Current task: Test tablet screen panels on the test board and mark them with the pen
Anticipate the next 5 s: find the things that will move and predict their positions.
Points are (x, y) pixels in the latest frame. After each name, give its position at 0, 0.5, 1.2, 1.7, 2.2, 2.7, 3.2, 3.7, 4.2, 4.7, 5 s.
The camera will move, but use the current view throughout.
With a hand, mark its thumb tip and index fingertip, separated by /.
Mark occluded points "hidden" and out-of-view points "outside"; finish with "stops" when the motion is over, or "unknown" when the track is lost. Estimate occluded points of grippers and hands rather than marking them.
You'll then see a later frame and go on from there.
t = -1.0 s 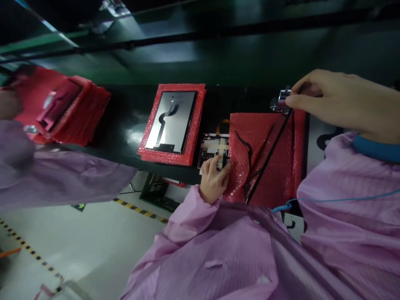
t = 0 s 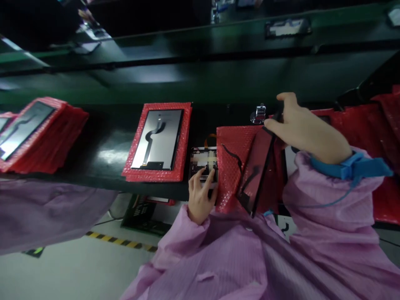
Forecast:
tablet screen panel with black flex cable: (258, 167) (256, 157) (244, 161) (243, 159) (243, 159) (243, 159) (243, 159) (243, 159) (242, 158) (239, 159) (213, 153)
red bubble-wrap sleeve: (248, 169) (248, 169) (248, 169) (248, 169) (248, 169) (248, 169) (248, 169) (248, 169) (243, 162) (240, 161) (210, 155)
left hand: (215, 185)/(215, 171) (206, 175)/(206, 163) (206, 166)/(215, 166) (213, 150)/(215, 154) (216, 151)/(217, 156) (217, 150)/(218, 155) (218, 150)/(219, 156) (205, 151)/(190, 132) (235, 187)/(213, 159) (217, 171)/(214, 176) unknown
right hand: (267, 121)/(272, 98) (277, 124)/(278, 107) (245, 134)/(250, 123) (221, 156)/(221, 158) (220, 154)/(222, 159) (221, 153)/(222, 158) (221, 153)/(224, 158) (243, 126)/(240, 123) (249, 117)/(243, 119) (257, 116)/(251, 117) (236, 136)/(231, 129)

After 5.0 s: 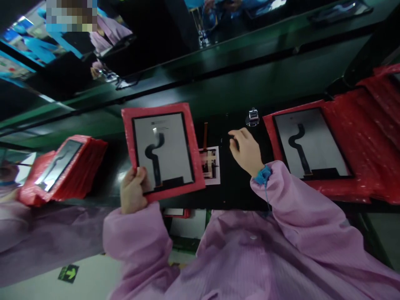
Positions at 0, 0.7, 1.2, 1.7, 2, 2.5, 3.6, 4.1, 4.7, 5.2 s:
tablet screen panel with black flex cable: (215, 159) (166, 155) stops
red bubble-wrap sleeve: (217, 161) (168, 156) stops
tablet screen panel with black flex cable: (310, 143) (310, 143) (307, 147) (276, 166) (246, 163) (244, 161) stops
red bubble-wrap sleeve: (311, 148) (311, 148) (308, 151) (276, 171) (244, 168) (244, 166) stops
orange test board ribbon cable: (206, 135) (206, 135) (206, 135) (206, 135) (206, 135) (206, 135) (208, 129) (225, 145) (225, 150) (226, 154)
right hand: (233, 140)/(228, 135) (267, 166)/(266, 152) (296, 186)/(296, 185) (267, 207)/(266, 200) (263, 194)/(269, 179) (248, 170)/(245, 160) (231, 164)/(229, 144) (229, 151)/(228, 138) (228, 153)/(233, 159) (230, 154)/(232, 159)

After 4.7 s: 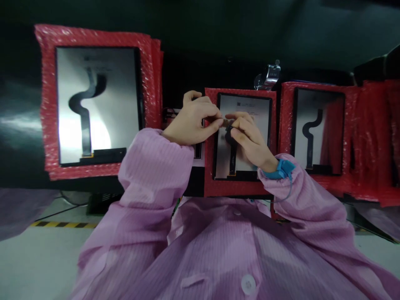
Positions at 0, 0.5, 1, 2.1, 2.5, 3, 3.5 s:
orange test board ribbon cable: (223, 122) (223, 129) (223, 129) (224, 127) (206, 118) stops
left hand: (221, 121)/(218, 126) (221, 127)/(218, 132) (220, 129)/(217, 134) (224, 131)/(219, 134) (192, 112)/(200, 114) (198, 155)/(200, 142) (222, 170)/(224, 155)
right hand: (231, 129)/(233, 137) (229, 130)/(229, 136) (227, 131)/(228, 138) (226, 133)/(224, 137) (232, 128)/(226, 127) (236, 123)/(232, 117) (259, 160)/(267, 144)

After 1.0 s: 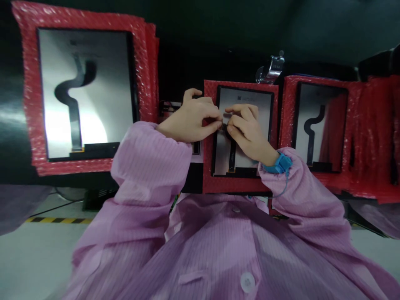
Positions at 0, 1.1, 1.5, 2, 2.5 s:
orange test board ribbon cable: (223, 124) (224, 122) (205, 111) stops
left hand: (219, 123)/(217, 129) (223, 126)/(219, 129) (190, 104)/(199, 107) (196, 151)/(199, 137) (222, 166)/(224, 151)
right hand: (227, 126)/(228, 133) (225, 128)/(224, 132) (233, 122)/(225, 122) (237, 118)/(232, 112) (259, 157)/(267, 140)

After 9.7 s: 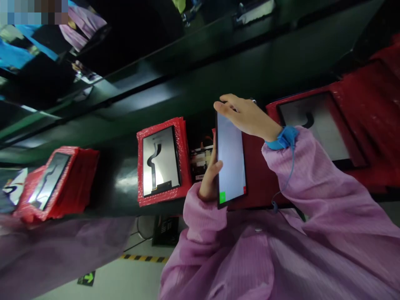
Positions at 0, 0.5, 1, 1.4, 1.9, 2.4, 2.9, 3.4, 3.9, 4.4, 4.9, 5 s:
tablet screen panel with black flex cable: (231, 157) (243, 162) (243, 162) (263, 165) (248, 160) stops
orange test board ribbon cable: hidden hidden (212, 143) (212, 143) (212, 143) (212, 143) (217, 148) (214, 157) (215, 157) (218, 156) stops
left hand: (219, 160)/(225, 150) (214, 174)/(212, 169) (214, 179)/(213, 167) (225, 181)/(223, 167) (222, 180)/(221, 164) (212, 160)/(215, 159) (219, 149)/(219, 147) (212, 159)/(215, 159) (212, 157)/(212, 161) (216, 156)/(216, 161) stops
right hand: (214, 104)/(218, 107) (232, 107)/(235, 111) (232, 106)/(237, 111) (265, 112)/(260, 104) (256, 126)/(251, 117) (221, 154)/(227, 150) (226, 155)/(217, 145) (218, 155)/(224, 160) (220, 155)/(225, 159) (222, 158)/(223, 161) stops

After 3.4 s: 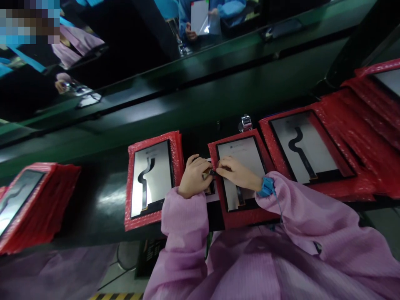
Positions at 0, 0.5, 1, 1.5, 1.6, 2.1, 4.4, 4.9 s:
tablet screen panel with black flex cable: (243, 173) (243, 173) (243, 173) (243, 173) (243, 173) (243, 173) (142, 162) (148, 169)
red bubble-wrap sleeve: (244, 178) (244, 178) (244, 178) (244, 178) (244, 178) (244, 178) (145, 165) (153, 173)
orange test board ribbon cable: (212, 171) (213, 171) (216, 170) (216, 169) (215, 169) (216, 168) (178, 154) (178, 154)
left hand: (209, 173)/(212, 173) (210, 171)/(209, 175) (214, 170)/(214, 175) (214, 168)/(214, 174) (214, 168)/(214, 174) (215, 169)/(217, 171) (103, 199)/(112, 184) (25, 222)/(40, 215)

